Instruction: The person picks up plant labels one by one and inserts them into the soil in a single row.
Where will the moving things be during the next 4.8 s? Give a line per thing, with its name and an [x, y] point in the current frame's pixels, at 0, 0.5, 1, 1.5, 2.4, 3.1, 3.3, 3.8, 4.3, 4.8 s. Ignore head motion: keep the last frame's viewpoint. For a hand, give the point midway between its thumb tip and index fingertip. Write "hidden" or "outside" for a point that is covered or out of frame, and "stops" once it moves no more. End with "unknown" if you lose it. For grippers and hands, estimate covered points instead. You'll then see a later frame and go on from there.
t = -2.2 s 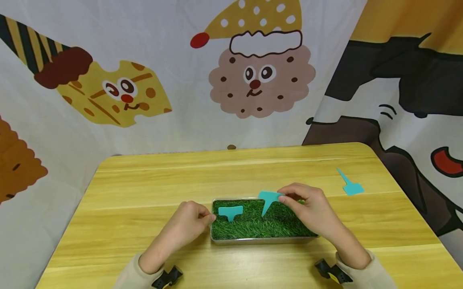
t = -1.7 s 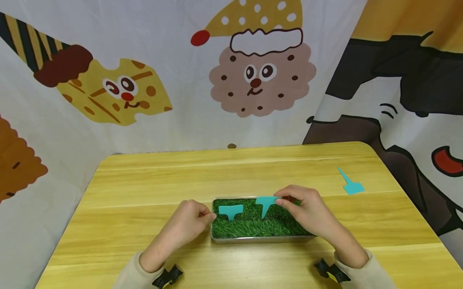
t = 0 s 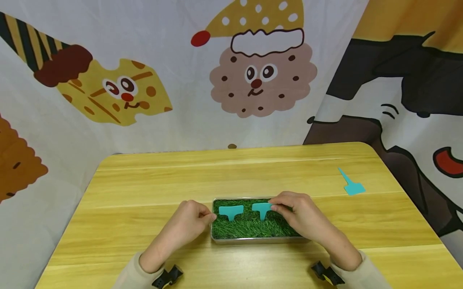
right hand: [272, 209] [271, 209] [272, 205] [281, 195] [334, 180] [349, 178] [349, 180] [348, 182] [349, 189] [352, 185]

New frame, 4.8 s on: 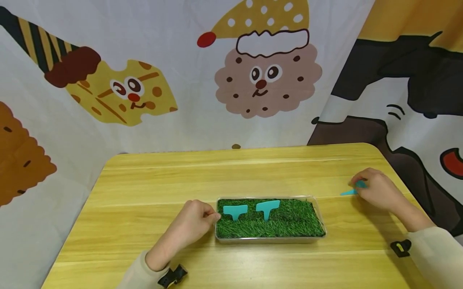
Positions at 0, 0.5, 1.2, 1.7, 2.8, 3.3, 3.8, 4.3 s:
turquoise T-shaped plant label: [357, 189] [358, 189] [356, 188] [355, 183] [355, 164] [353, 162] [348, 165] [337, 171]
right hand: [357, 186] [366, 185] [363, 191] [363, 181] [370, 164] [368, 162] [362, 166] [353, 171]

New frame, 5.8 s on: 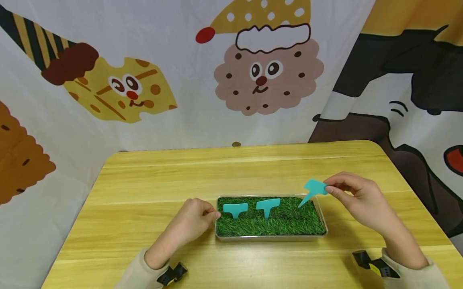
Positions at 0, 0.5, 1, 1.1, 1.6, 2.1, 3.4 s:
turquoise T-shaped plant label: [314, 189] [309, 196] [307, 200] [306, 200] [301, 204] stops
right hand: [326, 188] [322, 194] [320, 198] [319, 199] [312, 202] [308, 205] [314, 195]

